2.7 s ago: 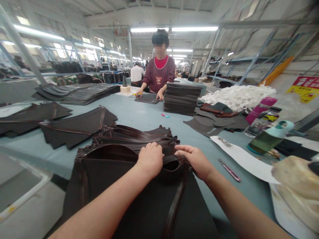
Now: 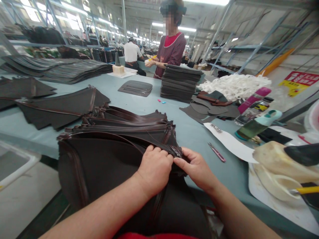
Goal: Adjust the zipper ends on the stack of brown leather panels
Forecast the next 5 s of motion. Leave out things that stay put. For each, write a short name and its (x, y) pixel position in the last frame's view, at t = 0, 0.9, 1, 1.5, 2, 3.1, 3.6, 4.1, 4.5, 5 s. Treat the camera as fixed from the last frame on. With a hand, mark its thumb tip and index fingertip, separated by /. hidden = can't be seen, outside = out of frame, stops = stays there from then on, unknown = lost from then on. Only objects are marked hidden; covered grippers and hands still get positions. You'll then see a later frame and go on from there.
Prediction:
stack of brown leather panels with zippers: (123, 166) (123, 166) (123, 166) (124, 168) (125, 168) (122, 160) (125, 156) (126, 155) (122, 159) (119, 162)
left hand: (169, 162)/(170, 165) (178, 162)/(175, 162) (178, 159)/(177, 163) (177, 157)/(178, 165) (174, 147)/(173, 163) (170, 133)/(163, 140) (163, 137)/(160, 135) (163, 137)/(155, 135) (163, 140)/(161, 144) (168, 157)/(166, 158)
right hand: (174, 158)/(173, 158) (179, 157)/(174, 155) (179, 159)/(174, 156) (180, 160)/(176, 161) (178, 163)/(175, 164) (172, 165)/(169, 167) (185, 144)/(183, 156) (172, 134)/(169, 132) (170, 138)/(169, 141) (165, 143)/(167, 148)

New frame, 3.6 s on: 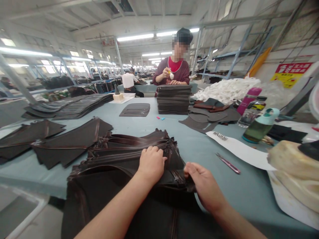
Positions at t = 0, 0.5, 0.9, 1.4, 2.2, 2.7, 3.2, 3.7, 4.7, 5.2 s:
stack of brown leather panels with zippers: (130, 186) (131, 185) (127, 190) (124, 195) (124, 197) (125, 190) (130, 188) (129, 189) (124, 195) (124, 197)
left hand: (165, 158)/(162, 156) (166, 158)/(157, 156) (165, 162)/(164, 167) (172, 180)/(170, 182) (172, 179)/(172, 185) (165, 156)/(159, 152) (166, 156)/(157, 151) (164, 153)/(156, 153) (173, 180)/(171, 184) (173, 184)/(174, 188)
right hand: (187, 164)/(188, 177) (173, 154)/(170, 151) (172, 160)/(172, 161) (166, 166)/(170, 170) (171, 178)/(170, 178) (176, 182)/(173, 192) (173, 152)/(173, 149) (174, 155)/(173, 149) (171, 161)/(172, 170) (173, 170)/(171, 171)

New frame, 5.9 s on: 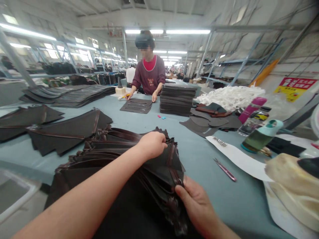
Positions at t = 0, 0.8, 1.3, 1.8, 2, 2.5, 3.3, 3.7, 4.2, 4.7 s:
stack of brown leather panels with zippers: (121, 183) (120, 182) (119, 186) (117, 190) (116, 191) (116, 192) (114, 194) (115, 196) (116, 187) (118, 183)
left hand: (166, 146)/(164, 147) (166, 157)/(164, 160) (170, 169)/(175, 170) (172, 178)/(173, 174) (172, 178)/(172, 177) (173, 181)/(172, 181) (173, 185)/(177, 184) (173, 179)/(172, 181) (169, 148)/(171, 152) (165, 153)/(159, 149)
right hand: (175, 186)/(165, 182) (191, 155)/(187, 158) (175, 168)/(171, 166) (175, 160)/(175, 170) (175, 159)/(177, 171) (178, 168)/(175, 172) (180, 177)/(177, 172) (182, 179)/(177, 173) (176, 174)/(172, 181) (173, 198)/(163, 185)

